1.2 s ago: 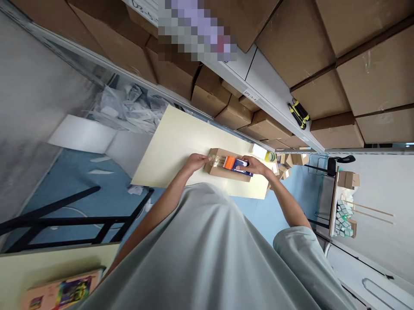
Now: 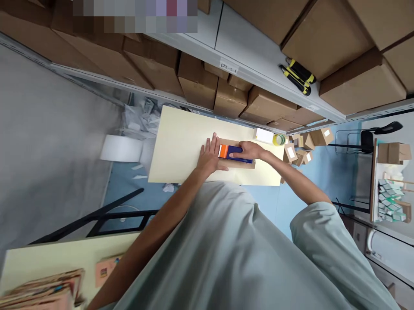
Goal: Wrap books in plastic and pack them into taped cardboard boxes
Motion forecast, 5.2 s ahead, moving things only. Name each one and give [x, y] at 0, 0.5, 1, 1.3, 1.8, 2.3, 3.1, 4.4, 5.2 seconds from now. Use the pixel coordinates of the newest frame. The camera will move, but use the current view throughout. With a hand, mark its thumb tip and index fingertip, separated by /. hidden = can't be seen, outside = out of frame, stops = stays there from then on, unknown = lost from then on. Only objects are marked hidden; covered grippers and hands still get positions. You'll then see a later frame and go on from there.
orange and blue tape dispenser: [233, 153] [257, 154] [271, 156] [266, 156] [268, 160] [263, 107] [242, 49] [247, 48] [247, 48]
left hand: [231, 168]/[218, 137] [227, 167]/[216, 136] [225, 165]/[214, 135] [225, 166]/[213, 135] [224, 168]/[213, 136] [220, 167]/[218, 139] [219, 168]/[218, 140] [235, 171]/[227, 144] [234, 178]/[234, 155]
right hand: [227, 158]/[239, 154] [254, 159]/[263, 159] [268, 160]/[276, 159] [263, 160]/[270, 157] [269, 163]/[272, 158] [261, 110]/[274, 108] [245, 47]/[260, 41] [246, 164]/[251, 150] [238, 169]/[238, 156]

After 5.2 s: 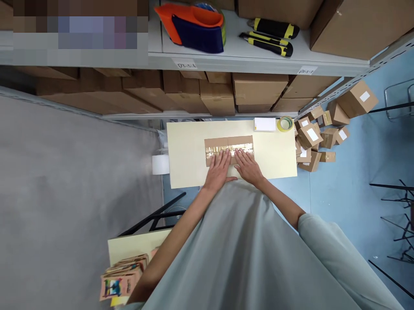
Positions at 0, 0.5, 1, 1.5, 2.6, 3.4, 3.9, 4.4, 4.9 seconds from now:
left hand: [235, 175]/[229, 152] [233, 171]/[226, 149] [223, 166]/[212, 146] [226, 166]/[217, 147] [220, 152]/[209, 146] [226, 161]/[224, 147] [216, 157]/[206, 146] [212, 160]/[204, 152] [210, 167]/[211, 160]
right hand: [236, 165]/[234, 152] [236, 162]/[235, 148] [240, 158]/[241, 145] [243, 158]/[244, 144] [237, 149]/[255, 139] [234, 158]/[234, 145] [244, 154]/[253, 141] [250, 151]/[253, 146] unknown

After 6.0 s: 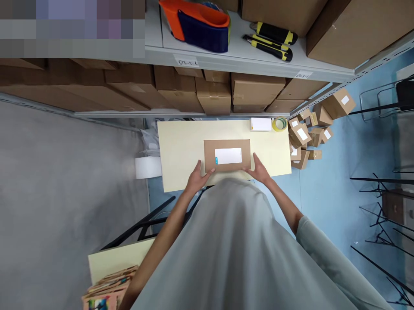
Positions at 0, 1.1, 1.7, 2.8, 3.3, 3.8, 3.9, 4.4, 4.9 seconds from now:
left hand: [214, 169]/[202, 158] [229, 169]/[227, 154] [218, 171]/[200, 156] [211, 156]/[202, 148] [229, 165]/[227, 152] [245, 142]/[244, 133] [250, 138]/[248, 128] [252, 131]/[255, 126] [250, 130]/[253, 129]
right hand: [243, 167]/[252, 151] [231, 166]/[229, 151] [242, 166]/[253, 149] [245, 148]/[249, 143] [235, 164]/[235, 152] [262, 140]/[262, 134] [266, 137]/[265, 131] [267, 132]/[263, 127] [268, 131]/[263, 130]

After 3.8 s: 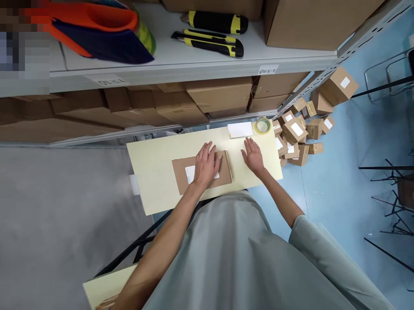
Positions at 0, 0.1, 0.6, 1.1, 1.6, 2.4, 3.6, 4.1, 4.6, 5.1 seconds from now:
white adhesive label: hidden hidden [240, 128] [240, 129] [240, 128] [256, 127] [255, 132] [259, 130] [260, 133] [268, 122]
left hand: [219, 157]/[217, 146] [225, 151]/[223, 139] [233, 139]/[236, 132] [229, 138]/[235, 136] [233, 133]/[236, 135] [243, 137]/[245, 124] [243, 136]/[249, 127] [242, 132]/[249, 127] [242, 133]/[250, 127] [243, 130]/[246, 124]
right hand: [242, 150]/[242, 141] [247, 145]/[247, 137] [250, 137]/[246, 132] [251, 137]/[246, 135] [246, 136]/[245, 133] [268, 118]/[267, 122] [262, 134]/[263, 139] [267, 126]/[268, 132] [270, 131]/[272, 138] [271, 133]/[268, 137]

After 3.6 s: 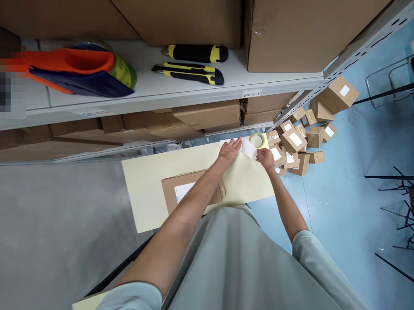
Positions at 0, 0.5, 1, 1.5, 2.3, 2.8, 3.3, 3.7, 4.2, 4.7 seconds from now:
white adhesive label: [248, 148] [253, 146] [254, 149] [258, 142] [161, 206] [152, 215] [145, 239] [148, 241] [151, 244] [155, 245]
left hand: [236, 152]/[243, 142] [235, 148]/[244, 141] [236, 149]/[245, 141] [235, 147]/[239, 141] [143, 219]/[157, 208] [131, 234]/[153, 219] [120, 236]/[142, 221] [115, 239]/[136, 225] [120, 243]/[131, 236] [126, 243]/[136, 238]
right hand: [256, 149]/[257, 154] [261, 142]/[262, 148] [264, 147]/[266, 153] [261, 154]/[259, 156] [176, 213]/[176, 207] [163, 206]/[183, 190] [144, 226]/[167, 202] [143, 230]/[167, 218] [145, 234]/[168, 221] [145, 237]/[167, 223]

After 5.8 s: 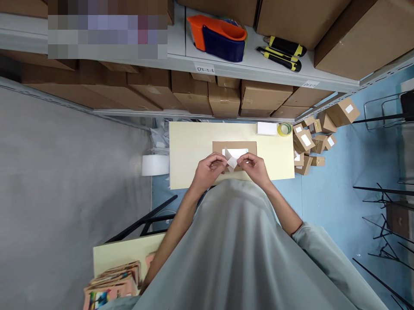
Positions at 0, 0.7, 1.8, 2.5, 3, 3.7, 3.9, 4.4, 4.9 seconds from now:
white adhesive label: [231, 161] [228, 156] [213, 156] [205, 157] [219, 154] [237, 157] [239, 157] [249, 141] [250, 154]
label backing paper strip: hidden hidden [111, 151] [74, 120] hidden hidden hidden hidden hidden
left hand: [229, 164]/[226, 166] [219, 155]/[217, 159] [102, 149]/[101, 149] [194, 158]/[198, 153] [214, 156]/[212, 158] [229, 156]/[226, 158] [229, 157]/[227, 156] [220, 173]/[219, 176] [219, 159]/[216, 155]
right hand: [235, 161]/[238, 164] [241, 157]/[242, 160] [215, 154]/[220, 159] [212, 150]/[217, 155] [231, 151]/[228, 155] [245, 158]/[247, 163] [247, 160]/[250, 163] [256, 143]/[257, 145] [256, 154]/[257, 154]

